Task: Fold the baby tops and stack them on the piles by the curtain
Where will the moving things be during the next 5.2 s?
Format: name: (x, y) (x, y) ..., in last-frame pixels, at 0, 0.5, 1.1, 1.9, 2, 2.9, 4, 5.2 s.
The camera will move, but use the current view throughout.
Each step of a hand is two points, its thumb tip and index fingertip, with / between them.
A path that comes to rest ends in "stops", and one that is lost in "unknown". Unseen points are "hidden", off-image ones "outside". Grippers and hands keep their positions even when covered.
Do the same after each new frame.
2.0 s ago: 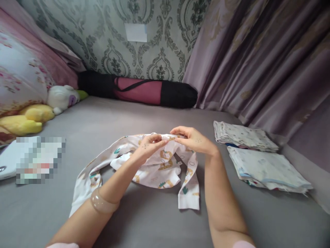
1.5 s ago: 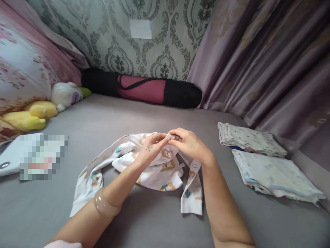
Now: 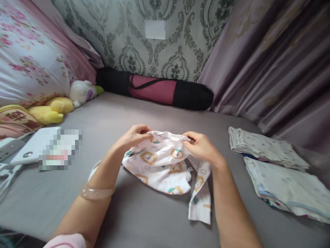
white baby top with lion print: (163, 162) (162, 164) (162, 167) (161, 160) (162, 160) (181, 141) (179, 119) (178, 121)
left hand: (155, 136)/(152, 136) (160, 135)/(160, 138) (165, 143)/(161, 146) (153, 130)/(150, 136) (152, 129)/(150, 134) (146, 84)/(142, 80) (164, 73)/(159, 81) (150, 72)/(150, 77)
right hand: (185, 141)/(180, 139) (170, 142)/(164, 143) (168, 137)/(168, 140) (186, 138)/(184, 138) (193, 133)/(190, 131) (232, 130)/(223, 121) (219, 99)/(217, 102) (224, 83)/(221, 92)

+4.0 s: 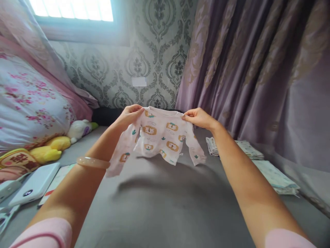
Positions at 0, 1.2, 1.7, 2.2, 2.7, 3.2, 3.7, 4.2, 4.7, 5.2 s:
white baby top with lion print: (161, 134) (160, 136) (159, 136) (156, 197) (162, 192) (161, 176) (161, 169) (160, 169) (159, 166) (159, 163)
left hand: (147, 110)/(145, 114) (139, 110)/(139, 113) (126, 107)/(127, 106) (98, 134)/(109, 125) (143, 152)/(141, 155) (144, 145)/(143, 147) (150, 142)/(148, 143) (150, 141)/(148, 143) (153, 144)/(153, 140) (170, 151)/(175, 147)
right hand: (179, 119)/(181, 121) (178, 112)/(180, 115) (189, 114)/(188, 111) (194, 127)/(189, 125) (174, 154)/(173, 155) (171, 147)/(171, 148) (169, 143)/(168, 142) (166, 142)/(167, 142) (188, 151)/(190, 155) (184, 165)/(188, 165)

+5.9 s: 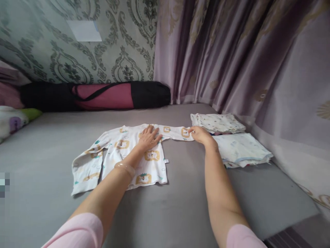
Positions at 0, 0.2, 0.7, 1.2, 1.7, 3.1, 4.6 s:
left hand: (161, 136)/(159, 129) (161, 136)/(158, 129) (163, 137)/(161, 129) (166, 137)/(163, 129) (171, 136)/(164, 127) (171, 140)/(161, 126) (98, 152)/(87, 157)
right hand: (193, 134)/(188, 133) (195, 128)/(190, 126) (191, 128)/(191, 128) (197, 123)/(196, 120) (200, 127)/(198, 123) (168, 132)/(166, 127) (144, 134)/(146, 129)

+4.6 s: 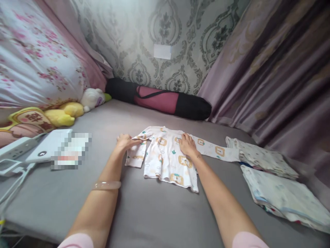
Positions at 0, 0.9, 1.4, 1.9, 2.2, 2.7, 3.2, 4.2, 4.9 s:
left hand: (142, 141)/(132, 141) (115, 135)/(112, 127) (114, 127)/(103, 128) (108, 125)/(105, 123) (123, 129)/(124, 130) (129, 134)/(131, 136) (127, 134)/(129, 136) (133, 133)/(134, 134) (119, 130)/(118, 131)
right hand: (180, 140)/(181, 136) (150, 134)/(153, 129) (149, 134)/(152, 129) (149, 135)/(152, 129) (149, 134)/(152, 130) (150, 124)/(148, 126) (150, 124)/(151, 125) (134, 121)/(136, 123) (122, 120)/(123, 121)

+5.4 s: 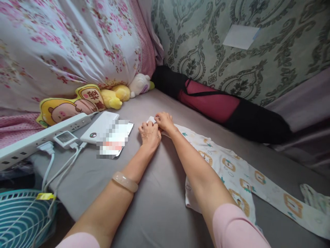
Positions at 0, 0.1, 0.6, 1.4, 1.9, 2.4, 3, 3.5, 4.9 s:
white baby top with lion print: (222, 180) (222, 180) (220, 181) (215, 179) (219, 182) (223, 188) (225, 189) (225, 190) (213, 181)
left hand: (158, 130)/(158, 129) (159, 129)/(157, 128) (160, 129)/(158, 127) (168, 135)/(162, 125) (169, 147)/(161, 147) (192, 195)/(181, 193) (189, 190)/(181, 170) (184, 189)/(176, 182) outside
right hand: (155, 118)/(155, 117) (156, 120)/(155, 118) (165, 122)/(160, 117) (200, 138)/(196, 132) (276, 247)/(267, 245) outside outside/(254, 240) outside (269, 196)/(256, 188)

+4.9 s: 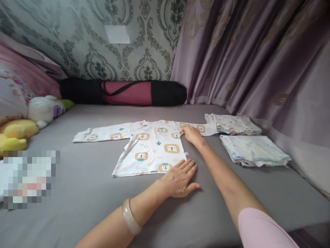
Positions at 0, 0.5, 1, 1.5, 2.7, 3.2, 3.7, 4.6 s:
left hand: (200, 187)/(198, 167) (205, 206)/(205, 202) (125, 134)/(127, 140) (127, 135)/(124, 139) (123, 132)/(124, 132) (119, 131)/(119, 134) (145, 145)/(146, 140) (139, 172)/(145, 158)
right hand: (185, 131)/(181, 132) (160, 141)/(160, 132) (165, 176)/(158, 165) (144, 133)/(149, 126) (132, 147)/(135, 136) (114, 179)/(113, 162) (158, 131)/(158, 127) (174, 190)/(161, 179)

